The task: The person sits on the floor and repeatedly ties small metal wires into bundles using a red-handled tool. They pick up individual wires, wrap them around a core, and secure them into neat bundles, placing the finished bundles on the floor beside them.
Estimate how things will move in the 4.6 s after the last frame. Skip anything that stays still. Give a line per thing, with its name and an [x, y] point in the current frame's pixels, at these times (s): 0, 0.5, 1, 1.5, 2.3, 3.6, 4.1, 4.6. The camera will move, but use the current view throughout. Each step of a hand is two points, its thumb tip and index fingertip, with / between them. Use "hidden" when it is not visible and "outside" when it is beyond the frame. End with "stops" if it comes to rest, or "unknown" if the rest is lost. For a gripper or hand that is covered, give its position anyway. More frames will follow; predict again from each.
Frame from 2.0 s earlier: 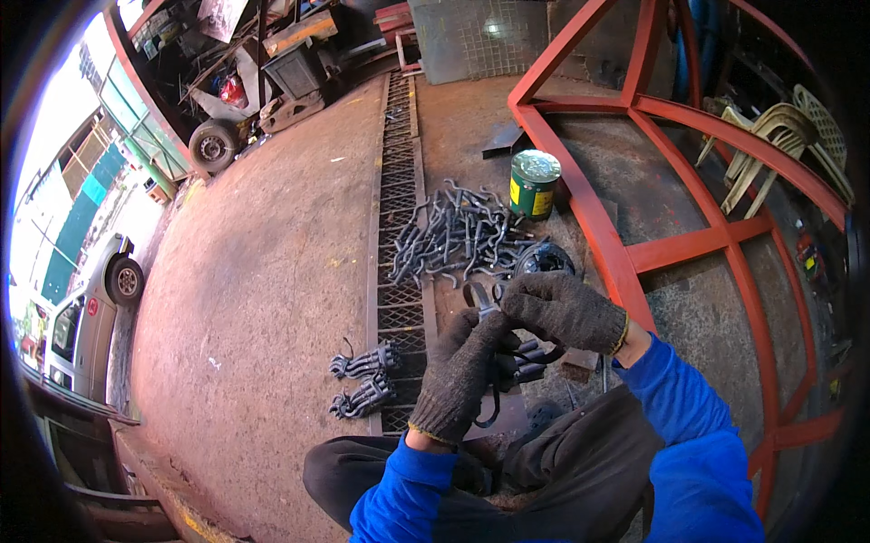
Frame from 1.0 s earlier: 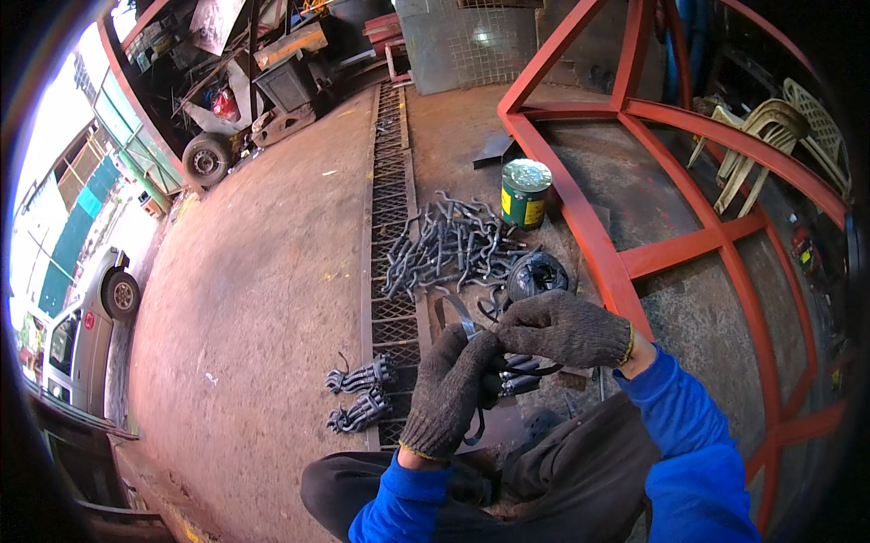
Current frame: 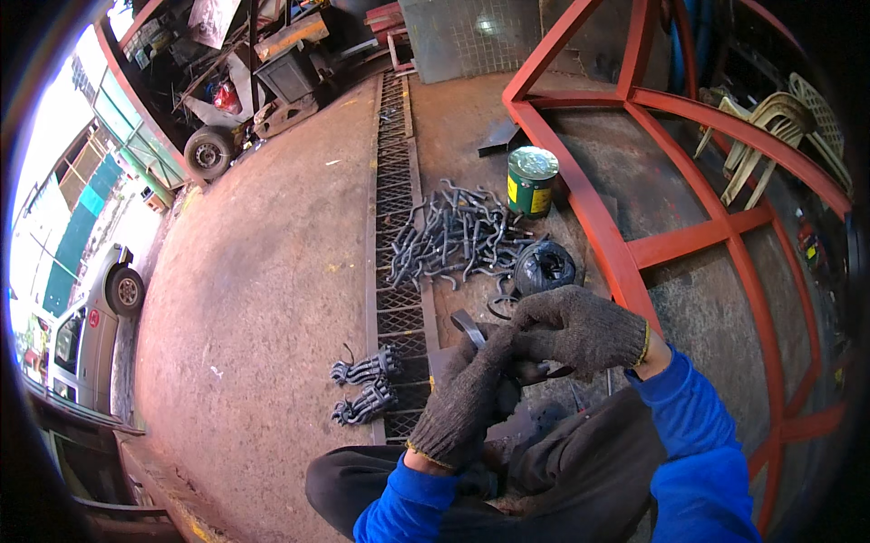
black plastic tying strip: [483, 342] [471, 329] [473, 334] [492, 314] [485, 307] [481, 318] [480, 363] [465, 315]
left hand: [503, 333]/[517, 345] [491, 324]/[506, 329] [500, 350]/[509, 346] [527, 343]/[537, 366] [448, 312]/[471, 310] [451, 322]/[463, 308] [459, 327]/[473, 313] [485, 319]/[502, 313]
right hand: [521, 346]/[514, 341] [527, 332]/[518, 330] [536, 344]/[526, 336] [499, 330]/[491, 335] [516, 306]/[523, 281] [507, 384]/[493, 369] [521, 401]/[504, 380] [523, 331]/[512, 304]

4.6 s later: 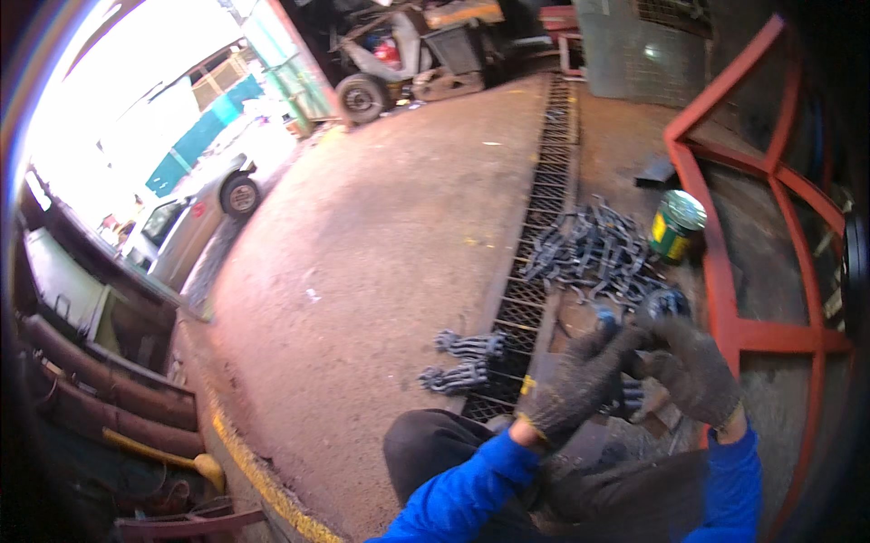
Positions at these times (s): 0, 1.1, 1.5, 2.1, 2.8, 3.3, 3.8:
black plastic tying strip: [612, 326] [643, 328] [655, 350] [617, 320] [626, 332] [631, 322] [646, 317]
left hand: [633, 335]/[644, 336] [655, 382]/[653, 393] [650, 376]/[649, 385] [600, 320]/[611, 308] [620, 334]/[627, 328] [638, 340]/[643, 361] [649, 346]/[651, 362]
right hand: [651, 358]/[649, 331] [651, 334]/[648, 318] [678, 290]/[667, 292] [625, 365]/[625, 340] [630, 375]/[620, 346] [644, 328]/[636, 316] [660, 309]/[644, 308]

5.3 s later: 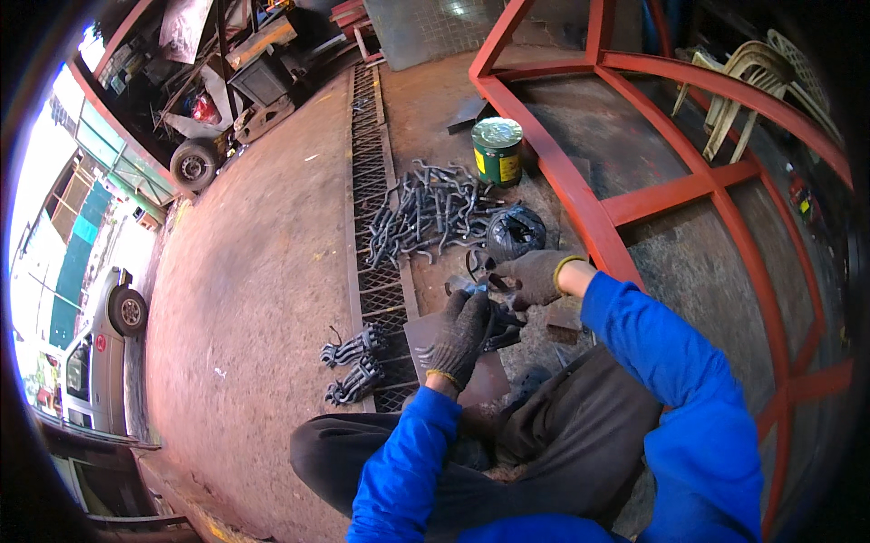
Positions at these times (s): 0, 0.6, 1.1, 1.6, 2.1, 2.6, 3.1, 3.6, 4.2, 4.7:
black plastic tying strip: [476, 289] [507, 304] [492, 300] [488, 292] [468, 280] [472, 292] [477, 278] [492, 267] [508, 270] [509, 271]
left hand: [478, 297]/[482, 298] [492, 316]/[491, 320] [504, 316]/[496, 318] [506, 313]/[497, 311] [499, 316]/[495, 308] [499, 319]/[495, 297] [486, 311]/[477, 297] [487, 287]/[488, 283] [499, 287]/[502, 286] [492, 302]/[489, 296]
right hand: [520, 305]/[497, 274] [526, 307]/[522, 300] [511, 305]/[506, 297] [488, 290]/[488, 274] [472, 287]/[477, 268] [490, 310]/[490, 304] [502, 308]/[499, 310] [498, 297]/[484, 282] [512, 297]/[510, 295] [520, 315]/[520, 299]

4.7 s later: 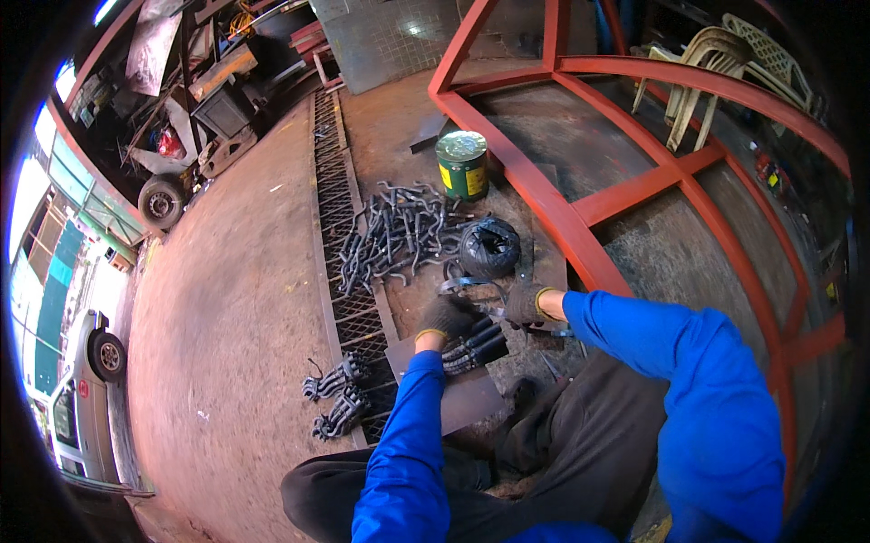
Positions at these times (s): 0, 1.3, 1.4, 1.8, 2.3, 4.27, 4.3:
black plastic tying strip: [487, 284] [510, 207] [523, 206] [521, 196] [520, 198] [478, 212] [478, 211]
left hand: [473, 318]/[468, 312] [442, 259]/[448, 237] [459, 255]/[446, 224] [424, 255]/[432, 243] [455, 256]/[459, 241] [461, 250]/[457, 243] [461, 249]/[457, 242]
right hand: [504, 327]/[501, 312] [514, 218]/[504, 220] [527, 217]/[517, 217] [519, 211]/[514, 214] [529, 200]/[522, 207] [502, 226]/[498, 209] [502, 227]/[500, 209]

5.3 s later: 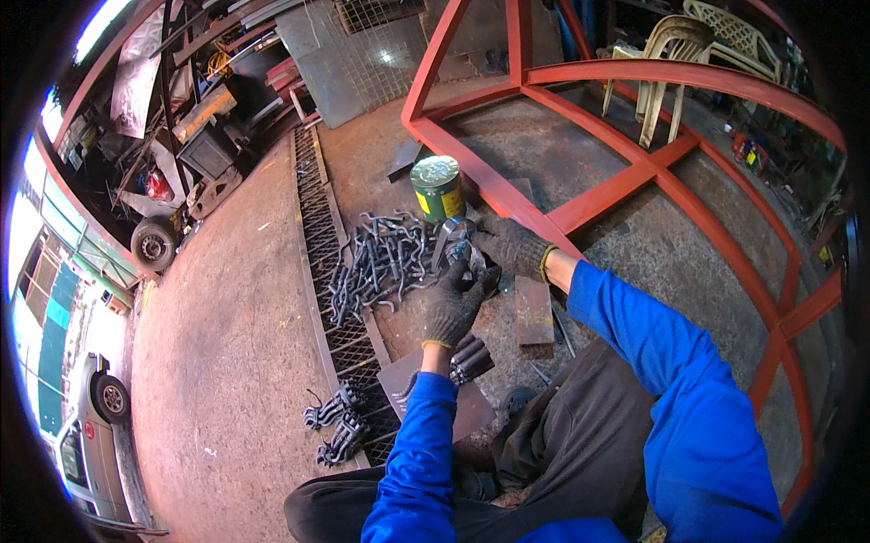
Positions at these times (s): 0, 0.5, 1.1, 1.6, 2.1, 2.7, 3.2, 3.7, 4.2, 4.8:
black plastic tying strip: [459, 233] [466, 223] [462, 216] [432, 261] [460, 320] [466, 358] [463, 361] [451, 331] [447, 321] [474, 370]
left hand: [483, 275]/[476, 262] [489, 288]/[482, 281] [475, 301]/[474, 276] [443, 290]/[446, 281] [468, 329]/[464, 326] [475, 371]/[460, 330] [483, 372]/[463, 328] [486, 366]/[462, 332] [477, 345]/[475, 337] [486, 364]/[471, 338]
right hand: [473, 238]/[466, 230] [482, 226]/[479, 224] [479, 230]/[471, 231] [459, 278]/[467, 272] [475, 326]/[477, 322] [487, 376]/[487, 372] [489, 368]/[485, 360] [466, 333]/[464, 327] [460, 320]/[453, 311] [496, 365]/[490, 360]

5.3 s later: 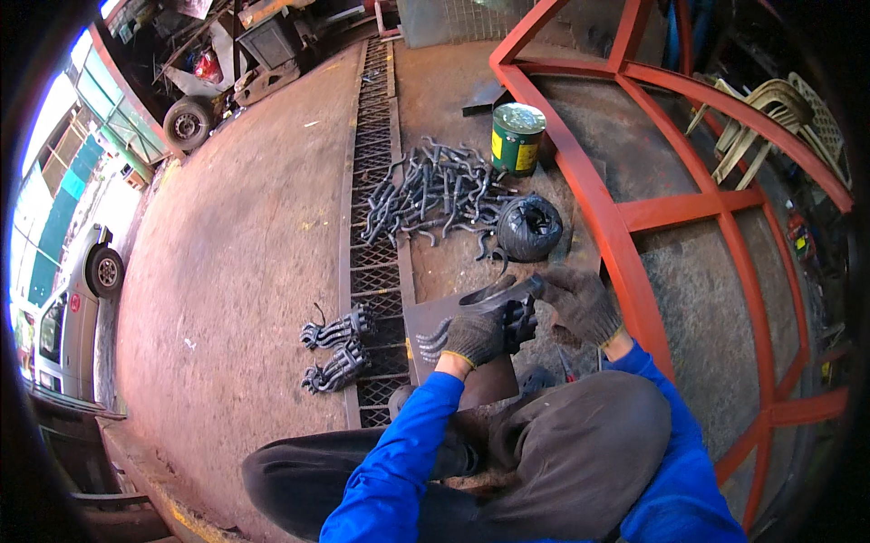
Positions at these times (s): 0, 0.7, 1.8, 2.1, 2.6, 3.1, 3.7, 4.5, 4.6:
black plastic tying strip: [519, 289] [523, 279] [529, 337] [513, 247] [507, 237] [535, 311] [543, 349] [602, 300] [600, 297]
left hand: [520, 326]/[521, 293] [516, 297]/[529, 300] [521, 340]/[511, 292] [527, 328]/[521, 287] [521, 304]/[528, 296] [518, 324]/[513, 292] [515, 327]/[505, 298] [538, 335]/[523, 289] [533, 337]/[516, 291]
right hand: [539, 288]/[536, 283] [539, 276]/[537, 267] [549, 332]/[544, 322] [533, 247]/[533, 239] [523, 230]/[512, 237] [557, 314]/[547, 323] [586, 347]/[567, 363] [617, 354]/[633, 342] [634, 347]/[659, 341]

